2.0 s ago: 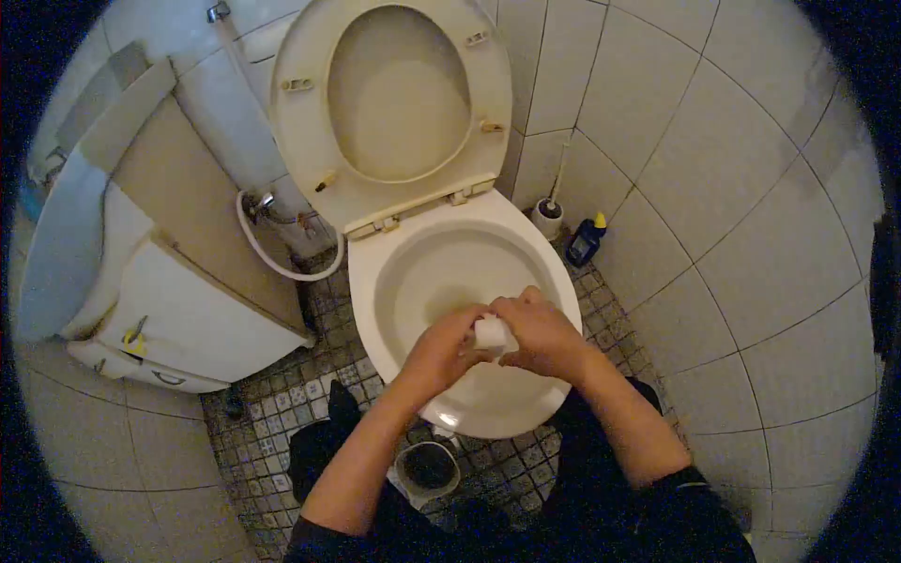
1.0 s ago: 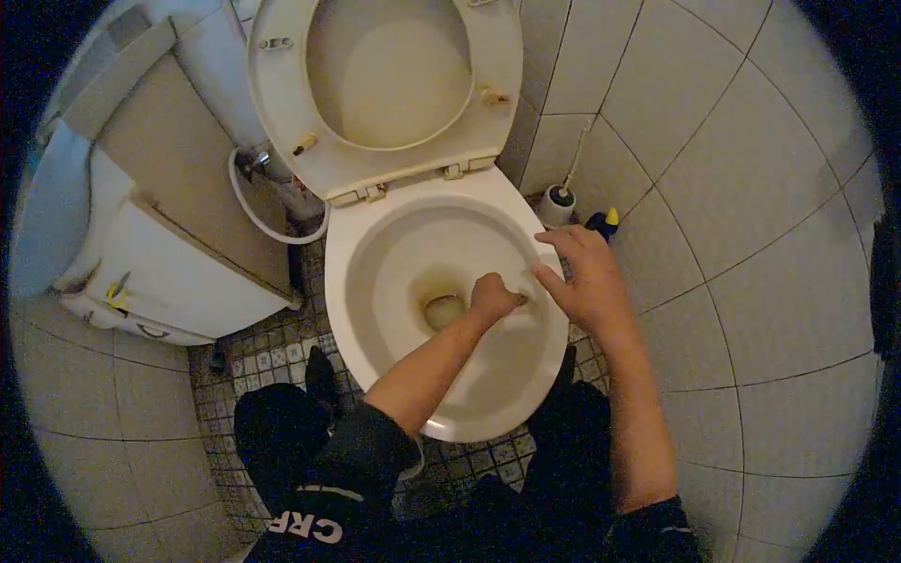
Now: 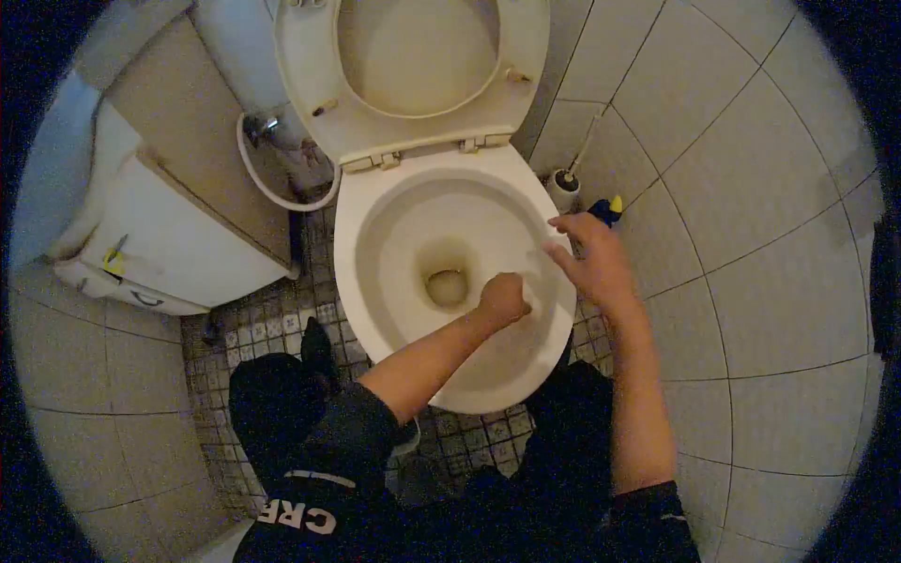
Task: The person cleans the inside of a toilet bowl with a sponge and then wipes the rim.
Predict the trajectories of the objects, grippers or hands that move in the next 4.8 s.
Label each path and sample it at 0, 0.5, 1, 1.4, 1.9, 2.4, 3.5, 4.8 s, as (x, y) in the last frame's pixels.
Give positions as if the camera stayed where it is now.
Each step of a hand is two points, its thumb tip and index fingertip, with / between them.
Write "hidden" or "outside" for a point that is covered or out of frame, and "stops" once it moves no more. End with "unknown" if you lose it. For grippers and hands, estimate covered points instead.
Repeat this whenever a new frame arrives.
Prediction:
small white sponge: (529, 291) (526, 282) (524, 271) (509, 250) (517, 239) (503, 261) (505, 253) (493, 252)
left hand: (534, 310)/(515, 291) (530, 293)/(516, 274) (520, 288)/(513, 267) (515, 264)/(502, 242) (518, 254)/(510, 231) (506, 271)/(504, 250) (504, 259)/(500, 246) (501, 265)/(484, 241)
right hand: (551, 244)/(558, 222) (551, 240)/(558, 221) (541, 240)/(547, 218) (548, 234)/(555, 212) (554, 232)/(560, 212) (550, 232)/(557, 211) (543, 231)/(549, 210) (568, 221)/(574, 207)

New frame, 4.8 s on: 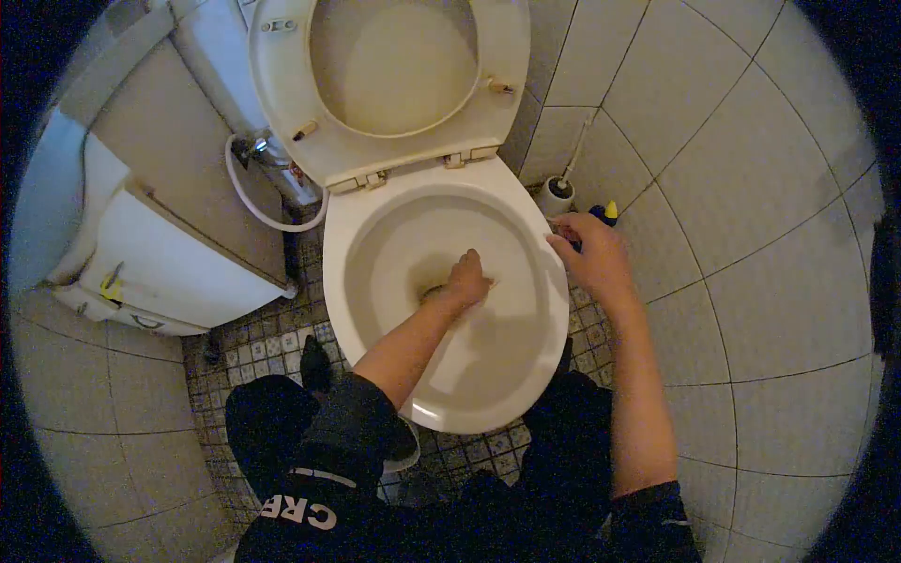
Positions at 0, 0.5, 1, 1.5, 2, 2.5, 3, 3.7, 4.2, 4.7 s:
small white sponge: (484, 267) (500, 270) (510, 248) (498, 265) (502, 252) (509, 243) (488, 261) (495, 244) (488, 256) (500, 233)
left hand: (493, 280)/(475, 257) (505, 275)/(490, 255) (511, 261)/(501, 238) (501, 274)/(492, 249) (503, 269)/(492, 244) (511, 259)/(497, 234) (497, 270)/(487, 247) (502, 254)/(487, 228) (496, 265)/(485, 241) (501, 248)/(489, 223)
right hand: (555, 237)/(562, 221) (546, 239)/(551, 221) (540, 244)/(545, 225) (534, 245)/(540, 224) (525, 244)/(531, 225) (534, 243)/(538, 223) stops

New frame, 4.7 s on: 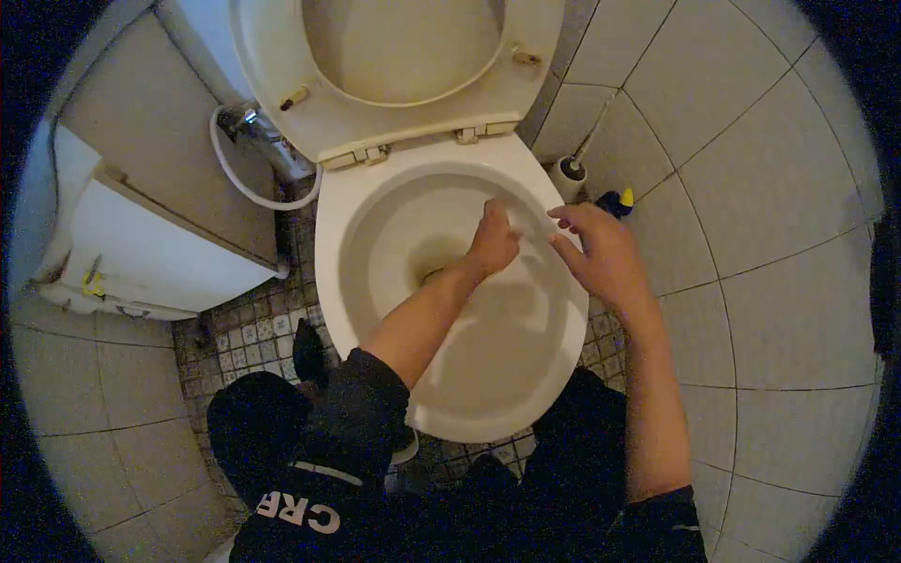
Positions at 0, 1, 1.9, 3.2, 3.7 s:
small white sponge: (514, 218) (492, 241) (507, 223) (498, 202) (486, 229)
left hand: (513, 234)/(502, 206) (503, 248)/(487, 225) (511, 239)/(498, 211) (506, 215)/(482, 185) (501, 225)/(485, 214)

